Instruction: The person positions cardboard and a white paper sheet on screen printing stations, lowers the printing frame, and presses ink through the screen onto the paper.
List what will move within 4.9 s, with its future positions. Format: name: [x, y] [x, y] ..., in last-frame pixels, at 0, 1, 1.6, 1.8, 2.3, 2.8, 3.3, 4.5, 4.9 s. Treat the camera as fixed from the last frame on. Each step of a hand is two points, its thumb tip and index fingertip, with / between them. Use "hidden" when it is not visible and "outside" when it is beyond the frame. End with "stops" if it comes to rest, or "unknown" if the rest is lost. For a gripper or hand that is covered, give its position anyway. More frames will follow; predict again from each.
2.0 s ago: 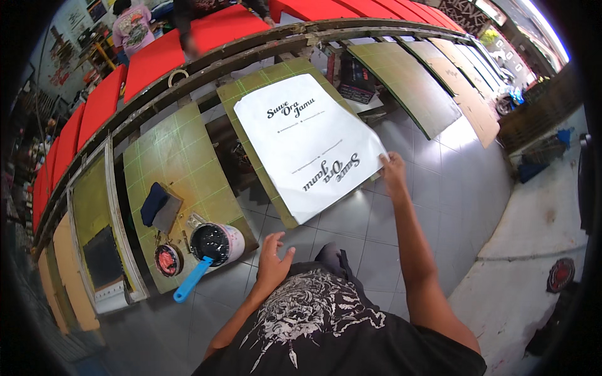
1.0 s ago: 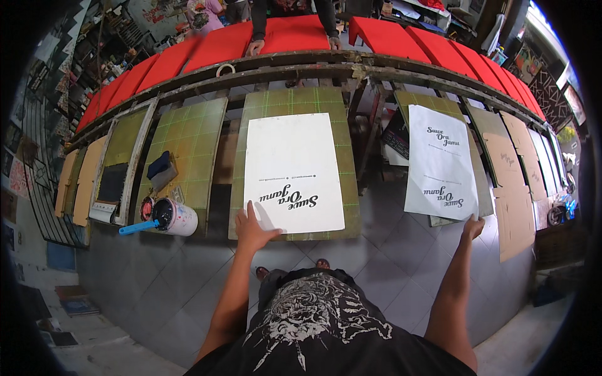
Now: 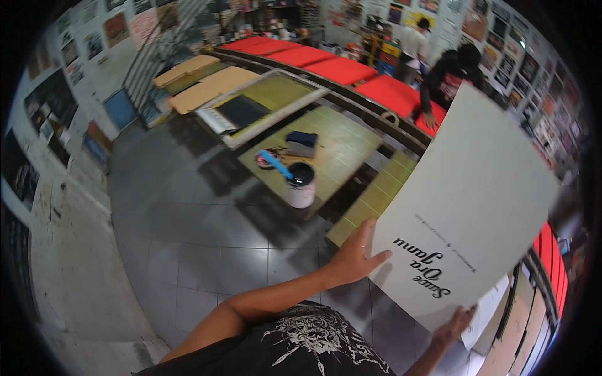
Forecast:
stiff white sheet: [461, 211] [144, 180] [166, 142] [194, 122] [218, 117] stops
left hand: [384, 249]/[373, 219] [101, 211]/[103, 206] [127, 148]/[127, 143] [152, 117]/[153, 112] [183, 102]/[186, 97] stops
right hand: [458, 306]/[469, 297] [161, 153]/[163, 148] [164, 141]/[166, 138] [179, 123]/[182, 122] [199, 110]/[203, 112] stops

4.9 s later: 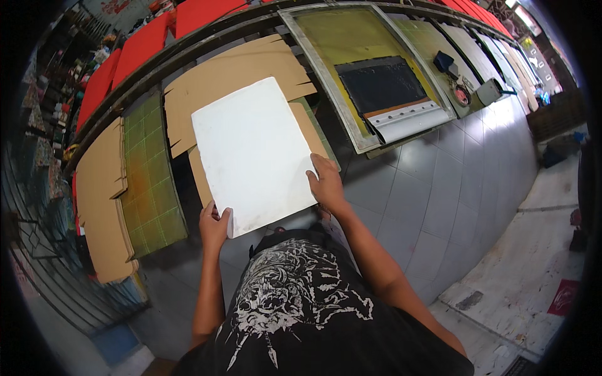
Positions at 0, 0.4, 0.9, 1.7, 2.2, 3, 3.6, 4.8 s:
stiff white sheet: [254, 155] [255, 156] [249, 156] [245, 154] [255, 156] [253, 158] [254, 157] [240, 156]
left hand: [228, 210]/[215, 202] [235, 209]/[223, 201] [240, 206]/[225, 198] [241, 206]/[224, 196] [232, 214]/[219, 201] [214, 219]/[210, 209] [219, 216]/[215, 205] [233, 209]/[225, 200]
right hand: [310, 173]/[313, 155] [319, 168]/[321, 152] [328, 164]/[328, 150] [330, 162]/[329, 149] [320, 170]/[319, 154] [316, 175]/[314, 160] [319, 171]/[314, 158] [334, 163]/[326, 151]

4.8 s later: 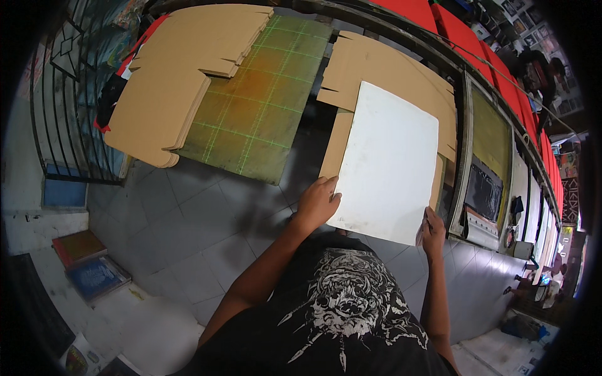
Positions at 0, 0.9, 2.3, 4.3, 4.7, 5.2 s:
stiff white sheet: [388, 163] [405, 176] [404, 172] hidden hidden hidden
screen printing frame with yellow mesh: [485, 164] [485, 164] [492, 191] [402, 143] [395, 142] [403, 142]
left hand: [339, 195]/[336, 180] [320, 175]/[318, 163] [440, 198]/[430, 203] [304, 152]/[297, 162] [302, 157]/[291, 163] [325, 207]/[325, 176]
right hand: [427, 222]/[428, 209] [427, 223]/[433, 214] [497, 252]/[488, 254] [452, 219]/[439, 223] [444, 217]/[431, 222] [406, 252]/[419, 232]

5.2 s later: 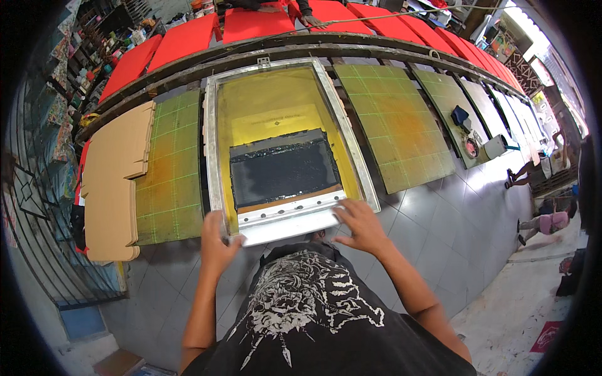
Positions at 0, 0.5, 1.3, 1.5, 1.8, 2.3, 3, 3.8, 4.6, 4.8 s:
aluminium squeegee: [292, 219] [292, 207] [282, 170] [293, 210] [297, 222] [296, 218] [306, 193] [303, 222] [429, 179] [429, 179]
left hand: [238, 232]/[223, 210] [253, 232]/[254, 214] [240, 185]/[245, 171] [248, 230]/[253, 211] [251, 233]/[256, 221] [249, 233]/[254, 214] [248, 201]/[256, 180] [253, 236]/[256, 218] [227, 227]/[215, 224] [221, 221]/[221, 224]
right hand: [339, 232]/[336, 208] [341, 212]/[334, 194] [330, 164]/[324, 158] [340, 198]/[335, 193] [342, 209]/[337, 204] [339, 208]/[335, 197] [357, 194]/[353, 175] [347, 214]/[339, 201] [369, 193]/[384, 181] [375, 185]/[375, 190]

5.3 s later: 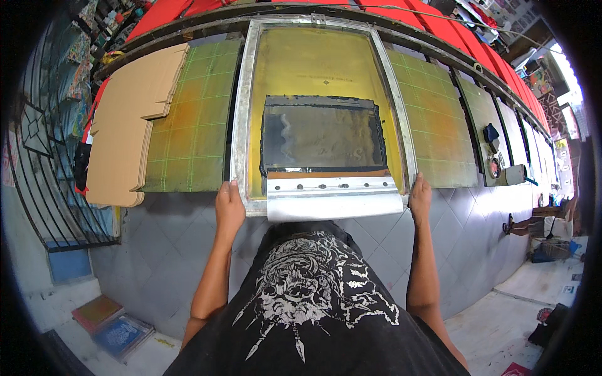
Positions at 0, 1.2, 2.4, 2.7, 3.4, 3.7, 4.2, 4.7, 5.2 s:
stiff white sheet: hidden [315, 142] [315, 142] [315, 142] [321, 144] [321, 143] [322, 142] [348, 113] [459, 176]
screen printing frame with yellow mesh: [322, 115] [438, 125] [439, 126] [439, 120] stops
left hand: [233, 180]/[236, 190] [402, 171]/[395, 177] [401, 178]/[390, 179] [393, 219]/[383, 212] [284, 193]/[262, 178] [295, 195]/[271, 176] [280, 181]/[268, 172] [296, 181]/[288, 163] [420, 241]/[421, 223]
right hand: [419, 173]/[412, 185] [484, 179]/[477, 181] [481, 180]/[476, 183] [488, 196]/[483, 195] [403, 207]/[400, 202] [380, 201]/[387, 191] [379, 202]/[385, 190] [407, 207]/[415, 192] [464, 273]/[474, 261]

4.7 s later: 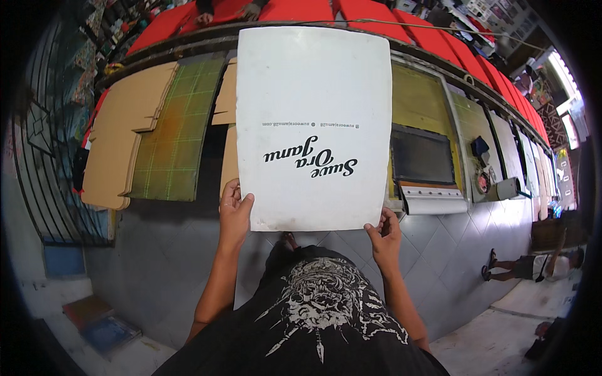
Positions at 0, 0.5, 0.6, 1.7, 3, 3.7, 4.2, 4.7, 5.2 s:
stiff white sheet: [313, 130] [434, 196] [453, 218] [500, 274] [523, 189] [505, 171] stops
left hand: [252, 196]/[246, 179] [373, 261]/[374, 243] [399, 275]/[402, 259] [483, 273]/[487, 264] [515, 208]/[513, 199] [501, 208]/[496, 200] [441, 265]/[439, 266] [473, 247]/[468, 246] [449, 287]/[444, 289]
right hand: [367, 226]/[378, 210] [436, 296]/[449, 283] [444, 309]/[455, 299] [464, 319]/[466, 318] [520, 227]/[520, 226] [511, 195]/[509, 197] [521, 199]/[519, 201] [522, 188]/[520, 188] [557, 185]/[558, 184]

